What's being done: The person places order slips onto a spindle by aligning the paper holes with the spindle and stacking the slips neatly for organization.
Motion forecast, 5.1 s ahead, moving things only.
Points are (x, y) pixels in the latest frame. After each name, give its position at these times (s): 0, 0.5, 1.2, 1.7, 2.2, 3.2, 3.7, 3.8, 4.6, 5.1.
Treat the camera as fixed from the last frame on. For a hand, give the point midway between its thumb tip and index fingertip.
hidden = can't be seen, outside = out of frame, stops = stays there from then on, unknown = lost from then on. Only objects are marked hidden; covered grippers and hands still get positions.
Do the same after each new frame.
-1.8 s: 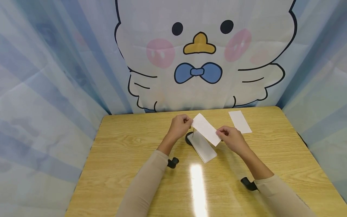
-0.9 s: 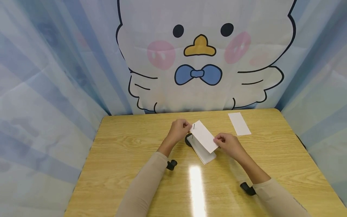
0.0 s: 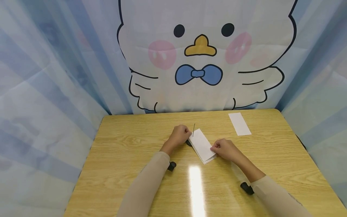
right hand: (213, 150) (213, 151) (215, 149) (228, 137) (240, 128) (245, 127) (246, 130) (246, 130) (245, 132) (247, 130)

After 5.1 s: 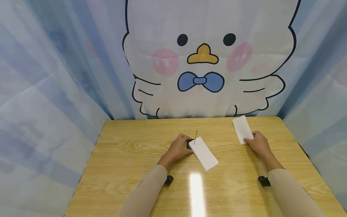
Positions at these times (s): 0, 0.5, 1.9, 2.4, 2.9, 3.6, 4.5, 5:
white paper order slip: (243, 129) (244, 129) (235, 120) (224, 123) (213, 127) (210, 131) (210, 135) (210, 135)
left hand: (194, 144) (194, 144) (190, 127) (194, 120) (196, 118) (196, 124) (196, 127) (196, 129)
right hand: (248, 137) (252, 134) (245, 124) (234, 126) (224, 130) (220, 133) (220, 136) (220, 137)

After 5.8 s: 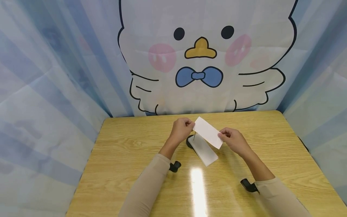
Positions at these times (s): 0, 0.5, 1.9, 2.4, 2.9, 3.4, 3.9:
white paper order slip: (209, 133) (209, 133) (206, 140) (205, 144) (205, 147) stops
left hand: (195, 125) (196, 125) (195, 129) (195, 132) (194, 135) (194, 138) (193, 138)
right hand: (219, 134) (219, 135) (217, 143) (215, 149) (215, 153) (215, 155) (215, 156)

